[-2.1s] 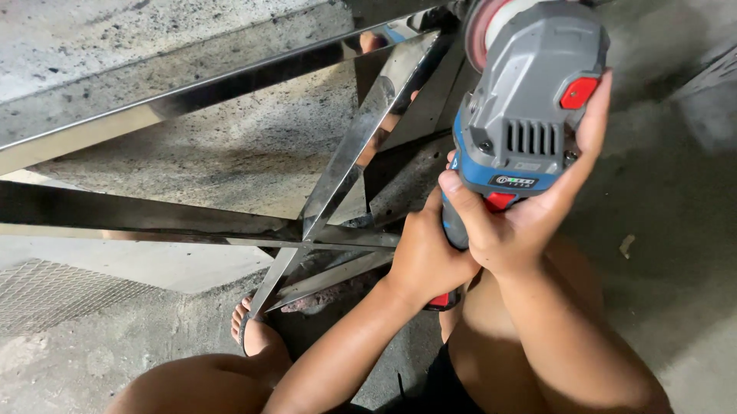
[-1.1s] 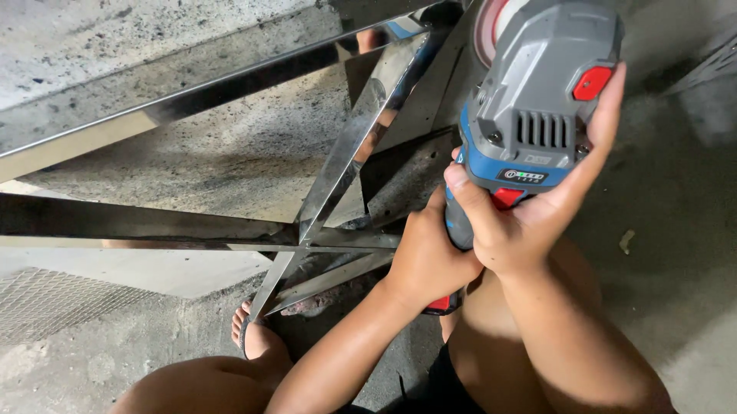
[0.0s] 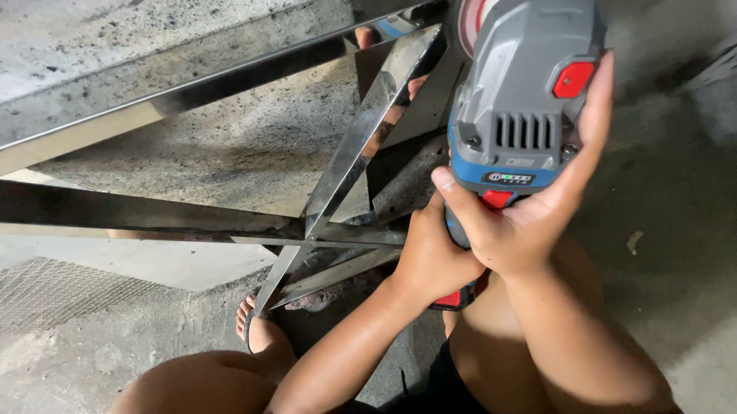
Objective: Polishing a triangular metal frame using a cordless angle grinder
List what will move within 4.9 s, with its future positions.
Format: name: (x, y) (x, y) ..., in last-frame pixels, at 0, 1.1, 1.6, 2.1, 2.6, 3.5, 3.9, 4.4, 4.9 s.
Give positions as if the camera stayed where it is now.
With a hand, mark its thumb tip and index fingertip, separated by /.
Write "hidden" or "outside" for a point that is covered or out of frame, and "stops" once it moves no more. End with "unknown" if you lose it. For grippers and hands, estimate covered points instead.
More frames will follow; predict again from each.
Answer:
blue and gray cordless angle grinder: (510, 159) (476, 153) (461, 151) (496, 149) (414, 181) (519, 149) (490, 149) (475, 155) (469, 162)
left hand: (489, 245)/(471, 201) (495, 232)/(478, 190) (487, 231)/(468, 187) (498, 240)/(470, 199) (472, 231)/(458, 193) (484, 242)/(459, 193) (476, 240)/(457, 194) stops
right hand: (442, 172)/(602, 75) (423, 185)/(539, 54) (408, 180)/(514, 49) (431, 178)/(558, 50) (368, 209)/(442, 70) (453, 163)/(604, 66) (423, 169)/(558, 65) (410, 177)/(547, 59) (407, 182)/(538, 66)

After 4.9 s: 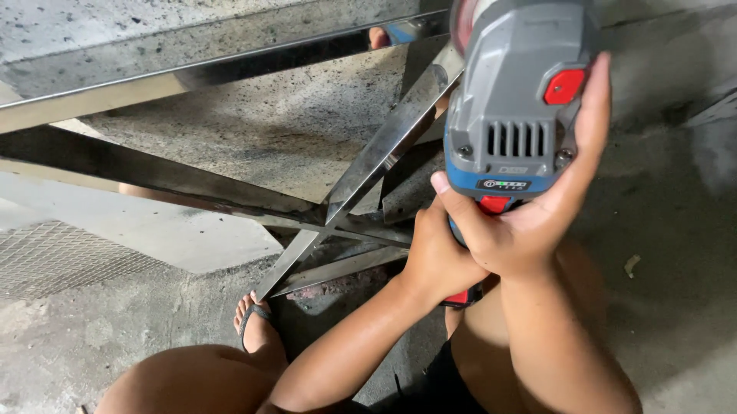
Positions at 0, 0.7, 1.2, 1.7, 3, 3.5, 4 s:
blue and gray cordless angle grinder: (504, 164) (509, 161) (504, 165) (503, 162) (484, 156) (441, 171) (549, 136)
left hand: (495, 239)/(480, 199) (497, 241)/(480, 201) (497, 234)/(485, 195) (495, 236)/(482, 192) (482, 236)/(463, 193) (483, 226)/(472, 191) (509, 231)/(481, 186)
right hand: (443, 177)/(599, 73) (452, 175)/(603, 81) (450, 180)/(591, 81) (447, 176)/(592, 79) (425, 172)/(562, 72) (399, 186)/(499, 73) (488, 144)/(650, 53)

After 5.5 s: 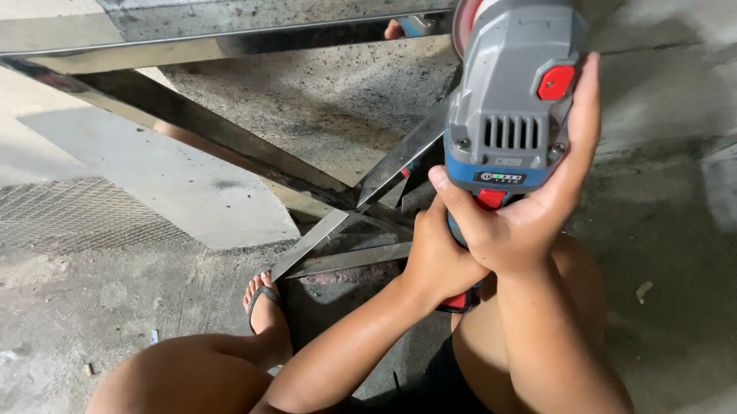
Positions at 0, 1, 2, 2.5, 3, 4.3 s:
blue and gray cordless angle grinder: (502, 158) (484, 162) (508, 160) (520, 153) (448, 163) (562, 163)
left hand: (496, 244)/(475, 204) (494, 234)/(482, 196) (513, 236)/(504, 195) (511, 247)/(495, 202) (489, 228)/(475, 184) (532, 248)/(512, 207)
right hand: (441, 171)/(588, 72) (427, 179)/(550, 71) (452, 179)/(593, 71) (458, 167)/(616, 64) (401, 181)/(501, 53) (495, 177)/(665, 81)

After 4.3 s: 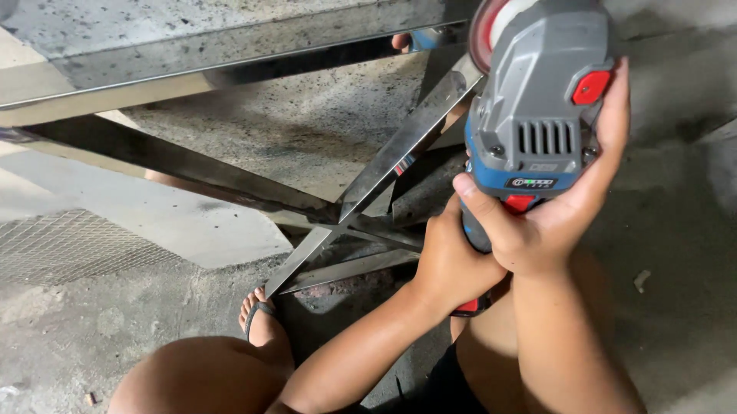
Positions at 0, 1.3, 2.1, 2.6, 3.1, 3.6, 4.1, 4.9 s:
blue and gray cordless angle grinder: (530, 162) (452, 172) (454, 179) (500, 166) (484, 169) (522, 159) stops
left hand: (510, 247)/(489, 206) (472, 227)/(463, 199) (474, 225)/(468, 195) (480, 238)/(467, 199) (481, 235)/(465, 198) (490, 242)/(474, 193) (497, 236)/(477, 189) (505, 240)/(487, 196)
right hand: (462, 182)/(614, 78) (404, 180)/(511, 85) (408, 186)/(507, 95) (448, 170)/(576, 107) (427, 181)/(550, 98) (460, 161)/(604, 103) (453, 172)/(598, 85) (457, 171)/(606, 90)

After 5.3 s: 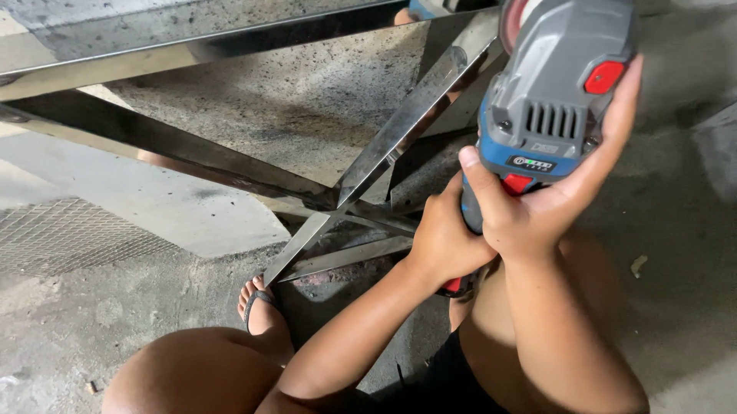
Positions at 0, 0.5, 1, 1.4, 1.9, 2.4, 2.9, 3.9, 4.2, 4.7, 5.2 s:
blue and gray cordless angle grinder: (533, 145) (537, 145) (556, 143) (520, 144) (452, 157) (415, 174) (445, 166) (492, 155) (557, 140) (586, 123) (640, 98)
left hand: (502, 233)/(484, 187) (510, 225)/(488, 183) (520, 233)/(501, 190) (503, 229)/(486, 185) (463, 219)/(454, 186) (453, 215)/(444, 184) (459, 218)/(448, 181) (484, 223)/(462, 186) (508, 231)/(488, 187) (541, 253)/(511, 201) (602, 334)/(554, 271)
right hand: (471, 152)/(627, 80) (470, 156)/(634, 72) (497, 149)/(659, 77) (459, 156)/(608, 76) (400, 170)/(508, 77) (373, 186)/(449, 86) (392, 173)/(501, 85) (431, 171)/(560, 80) (497, 144)/(643, 78) (513, 142)/(692, 22) outside/(593, 18)

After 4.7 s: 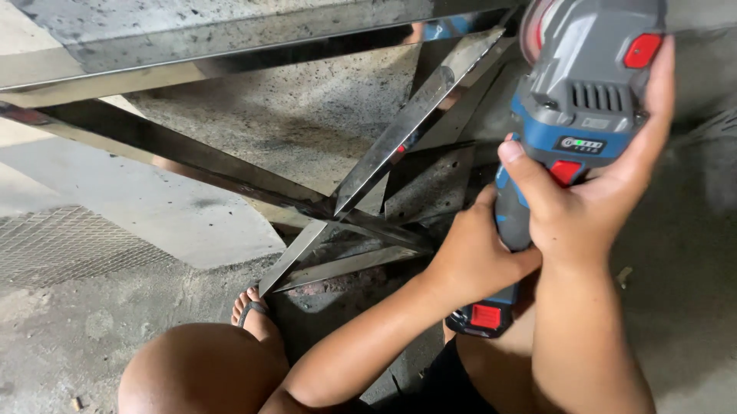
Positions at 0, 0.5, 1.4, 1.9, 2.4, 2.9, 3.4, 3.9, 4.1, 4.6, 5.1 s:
blue and gray cordless angle grinder: (573, 135) (620, 111) (490, 139) (421, 137) (469, 146) (413, 155) (376, 190) (403, 180) (370, 189) (389, 189) (351, 195)
left hand: (536, 253)/(507, 206) (595, 312)/(549, 264) (548, 344)/(511, 220) (516, 323)/(478, 182) (496, 297)/(461, 245) (468, 287)/(434, 212) (427, 303)/(403, 236) (411, 302)/(397, 238) (405, 295)/(384, 227) (405, 290)/(388, 226) (394, 280)/(377, 226)
right hand: (510, 150)/(660, 51) (717, 107)/(579, 45) (520, 124)/(514, 4) (423, 116)/outside (467, 141)/(501, 19) (407, 144)/(426, 7) (352, 208)/(389, 67) (372, 207)/(437, 63) (344, 211)/(386, 65) (350, 211)/(400, 68) (323, 216)/(351, 71)

